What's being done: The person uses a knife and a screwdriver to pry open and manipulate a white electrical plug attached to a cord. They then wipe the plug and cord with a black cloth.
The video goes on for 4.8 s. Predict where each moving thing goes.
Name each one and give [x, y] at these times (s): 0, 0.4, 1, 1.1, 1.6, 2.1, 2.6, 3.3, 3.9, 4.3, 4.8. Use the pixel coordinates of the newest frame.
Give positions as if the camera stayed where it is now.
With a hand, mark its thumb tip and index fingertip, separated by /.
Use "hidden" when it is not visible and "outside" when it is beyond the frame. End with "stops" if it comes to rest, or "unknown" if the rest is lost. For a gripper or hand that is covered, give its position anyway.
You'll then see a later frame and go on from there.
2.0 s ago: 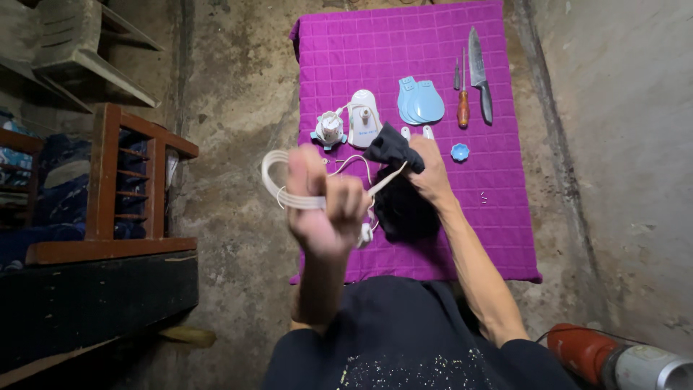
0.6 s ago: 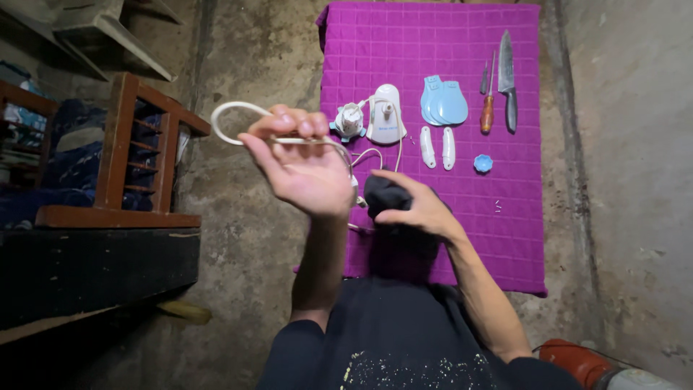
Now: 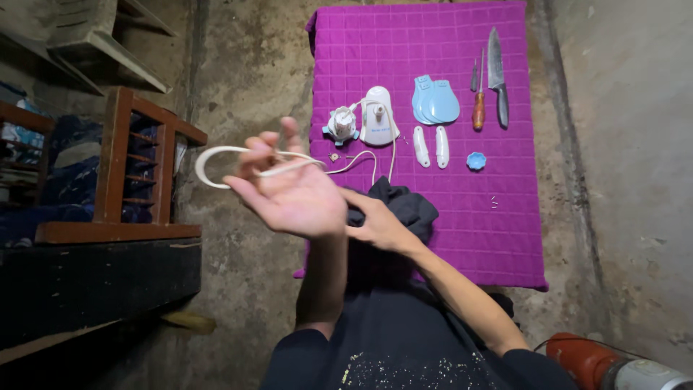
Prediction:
white power cord with plug: [292, 165] [305, 166] [382, 189] [386, 184] [387, 151] [330, 134] [399, 206] [290, 165] [272, 158] [307, 172] [338, 182]
black cloth: [403, 219] [403, 219] [453, 192] [462, 179] [418, 202] [439, 213] [438, 197] [420, 213] [427, 215] [389, 216] [383, 219]
left hand: [228, 187]/[261, 162] [268, 176]/[302, 151] [409, 165]/[386, 172] [408, 158]/[385, 168] [414, 133]/[397, 136] [253, 84]/[257, 103] [414, 183]/[413, 149] [243, 152]/[258, 149] [218, 133]/[236, 141] [275, 169]/[267, 161] [305, 183]/[295, 173]
right hand: [338, 229]/[336, 195] [354, 212]/[356, 209] [491, 143]/[473, 134] [531, 133]/[494, 120] [416, 178]/[404, 172] [459, 190]/[450, 188] [442, 184]/[430, 181] [427, 203]/[420, 203] [451, 197]/[442, 197] [397, 193]/[390, 194] [378, 194]/[378, 204]

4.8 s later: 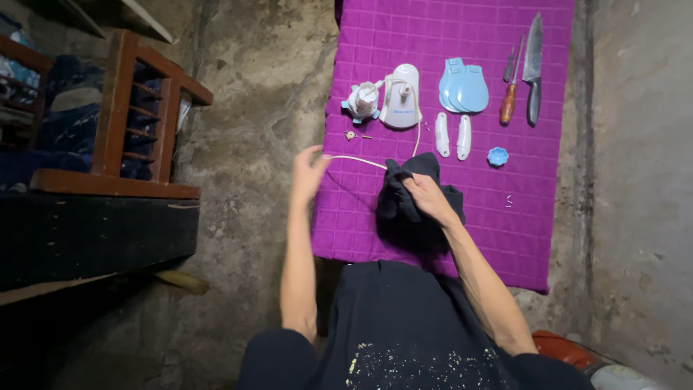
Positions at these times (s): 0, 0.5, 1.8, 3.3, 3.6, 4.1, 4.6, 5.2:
white power cord with plug: [355, 159] [363, 184] [372, 204] stops
black cloth: [414, 208] [473, 181] [526, 232] [465, 178] [460, 178] [481, 175] [502, 181] [511, 188]
white oblong plastic piece: [442, 134] [442, 134] [465, 135] hidden [457, 133] [484, 130] [501, 135] [511, 140]
left hand: [325, 158]/[315, 146] [348, 163]/[343, 174] [476, 144]/[452, 139] [450, 150]/[446, 156] [447, 150]/[443, 157] [470, 146]/[467, 156] [486, 141]/[487, 153] [502, 133]/[496, 155]
right hand: [402, 178]/[400, 189] [512, 159]/[505, 163] [538, 210]/[527, 206] [446, 160]/[455, 143] [450, 153]/[454, 139] [470, 147]/[473, 131] [499, 158]/[497, 145] [502, 167]/[501, 148]

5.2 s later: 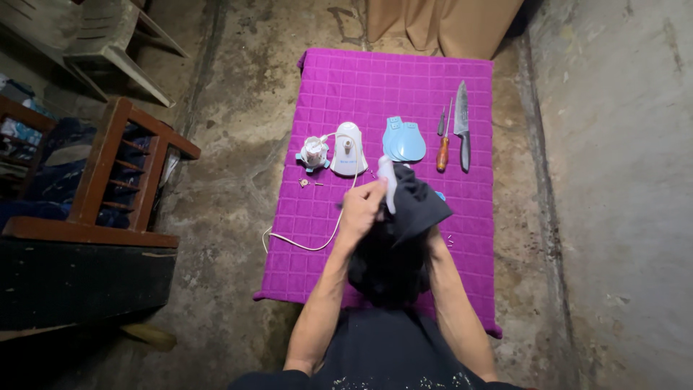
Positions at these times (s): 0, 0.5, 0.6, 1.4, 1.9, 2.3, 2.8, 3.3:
black cloth: [401, 225] [394, 233] [394, 231] [396, 228] [398, 221] [399, 220] [386, 220] [375, 222]
white oblong plastic piece: [388, 182] [380, 184] [380, 180] [376, 191] [374, 194] [382, 190] [361, 187] [355, 188]
left hand: [379, 177]/[382, 196] [370, 165]/[387, 181] [370, 167]/[386, 181] [364, 168]/[398, 170] [362, 173]/[396, 166] [369, 179]/[378, 176] [354, 177]/[382, 169] [344, 173]/[372, 169]
right hand: [389, 207]/[390, 190] [382, 215]/[384, 208] [386, 218]/[387, 212] [384, 205]/[385, 199] [385, 207]/[385, 197] [387, 205]/[390, 190] [379, 221]/[385, 195] [371, 209]/[376, 182]

